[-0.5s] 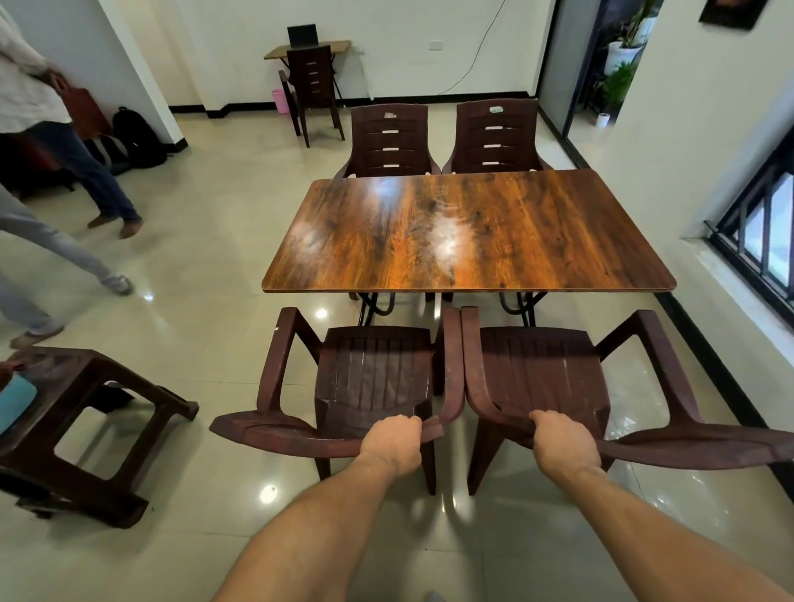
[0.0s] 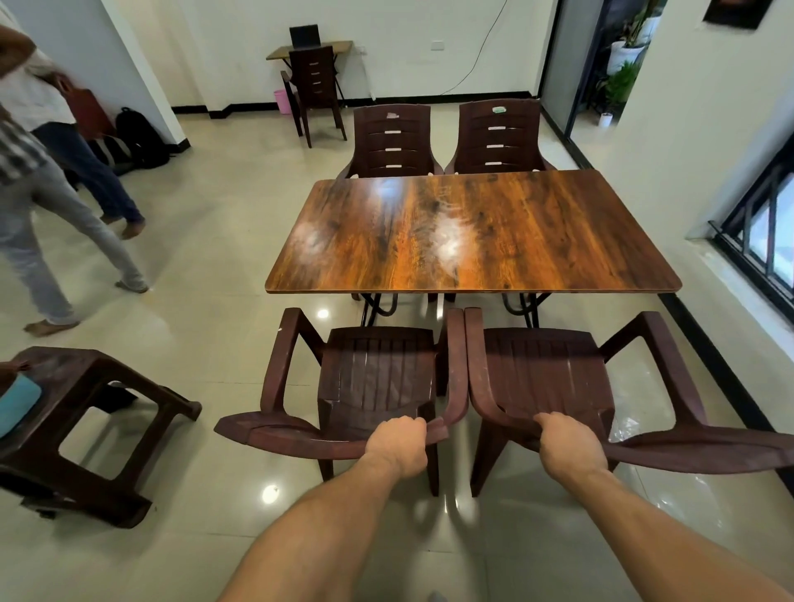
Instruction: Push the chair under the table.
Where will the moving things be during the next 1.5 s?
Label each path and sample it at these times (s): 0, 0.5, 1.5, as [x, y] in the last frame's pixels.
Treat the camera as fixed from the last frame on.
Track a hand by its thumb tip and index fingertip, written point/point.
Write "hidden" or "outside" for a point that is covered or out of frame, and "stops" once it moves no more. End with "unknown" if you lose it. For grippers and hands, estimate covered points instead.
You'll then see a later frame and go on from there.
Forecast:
maroon plastic armchair: [372, 386] [373, 384] [333, 383]
left hand: [411, 447]/[418, 434] [420, 447]/[418, 434] [327, 399]/[316, 369]
right hand: [553, 431]/[536, 421] [545, 435]/[533, 418] [341, 380]/[357, 351]

